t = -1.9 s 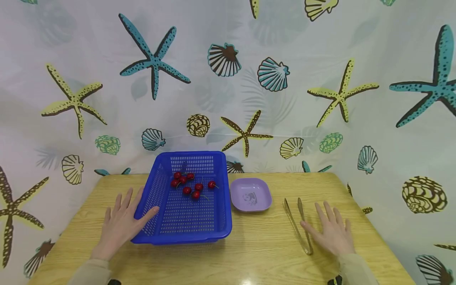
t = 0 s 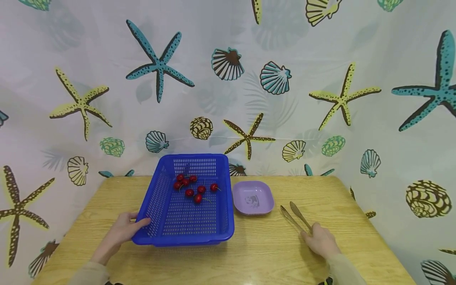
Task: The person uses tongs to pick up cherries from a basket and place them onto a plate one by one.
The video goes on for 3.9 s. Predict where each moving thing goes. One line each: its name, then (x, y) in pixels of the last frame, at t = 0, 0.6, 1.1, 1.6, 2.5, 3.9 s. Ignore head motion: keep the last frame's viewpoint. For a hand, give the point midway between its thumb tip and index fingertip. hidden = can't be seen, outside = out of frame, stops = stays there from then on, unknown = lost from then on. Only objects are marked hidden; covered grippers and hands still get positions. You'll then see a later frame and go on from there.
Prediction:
metal tongs: (299, 222) (302, 217) (295, 204) (268, 195) (232, 193) (207, 198)
left hand: (153, 214) (152, 217) (152, 221) stops
right hand: (304, 230) (303, 220) (297, 208) (274, 197) (236, 194) (216, 194)

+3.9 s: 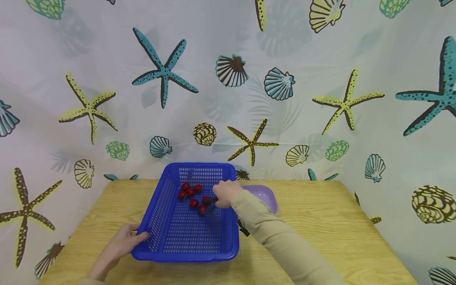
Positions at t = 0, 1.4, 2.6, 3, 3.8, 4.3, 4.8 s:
metal tongs: (212, 202) (210, 201) (217, 188) (228, 187) (252, 188) (268, 197) (270, 207)
red cherry: (202, 210) (200, 206) (203, 182) (213, 178) (242, 175) (258, 185) (261, 196)
right hand: (221, 198) (218, 199) (225, 192) (233, 191) (258, 193) (272, 203) (273, 213)

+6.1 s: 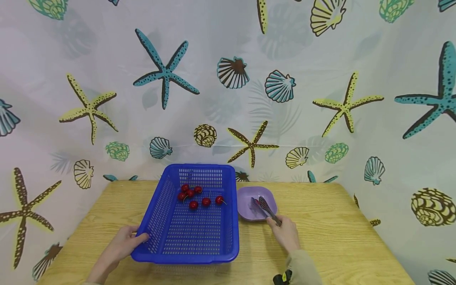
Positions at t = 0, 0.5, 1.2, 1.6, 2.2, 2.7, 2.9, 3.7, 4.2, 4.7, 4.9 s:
metal tongs: (266, 211) (266, 211) (269, 209) (265, 206) (257, 202) (245, 201) (241, 201) (228, 197) (223, 196) (219, 198) (219, 200)
red cherry: (259, 203) (248, 204) stops
right hand: (269, 216) (270, 216) (272, 213) (269, 210) (266, 205) (256, 208) (252, 208) (237, 198) (232, 191) (224, 189) (221, 186)

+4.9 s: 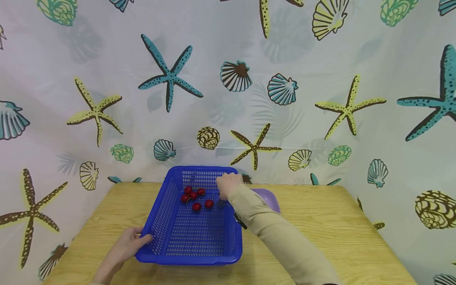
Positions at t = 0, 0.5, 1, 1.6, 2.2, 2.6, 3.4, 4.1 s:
metal tongs: (222, 202) (222, 203) (222, 202) (225, 190) (233, 190) (242, 191) (271, 203) (273, 212)
red cherry: (222, 201) (221, 201) (221, 201) (217, 193) (218, 187) (227, 184) (258, 190) (261, 202)
right hand: (224, 188) (222, 185) (224, 187) (233, 189) (237, 190) (247, 194) (274, 205) (277, 214)

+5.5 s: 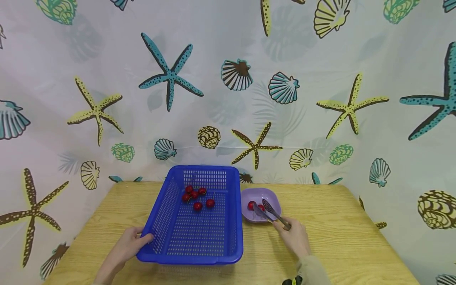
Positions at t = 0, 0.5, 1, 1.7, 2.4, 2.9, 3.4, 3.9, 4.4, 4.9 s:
metal tongs: (271, 214) (270, 211) (266, 205) (255, 196) (240, 190) (230, 190) (224, 194) (218, 197) (215, 198) (214, 199)
right hand: (276, 217) (276, 214) (272, 209) (259, 200) (247, 191) (237, 191) (231, 190) (227, 190) (221, 190) (218, 188)

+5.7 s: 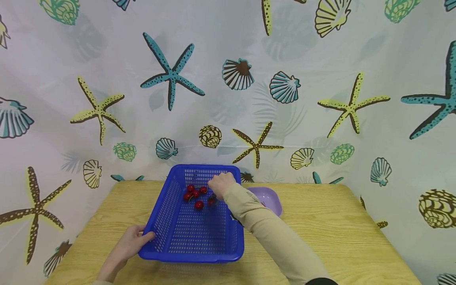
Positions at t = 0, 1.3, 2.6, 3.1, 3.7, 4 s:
metal tongs: (214, 198) (223, 196) (246, 197) (268, 203) (282, 209) (283, 210)
red cherry: (212, 201) (210, 198) (228, 187) (252, 191) (268, 197) (268, 200)
right hand: (220, 188) (229, 192) (250, 200) (271, 206) (284, 210) (285, 213)

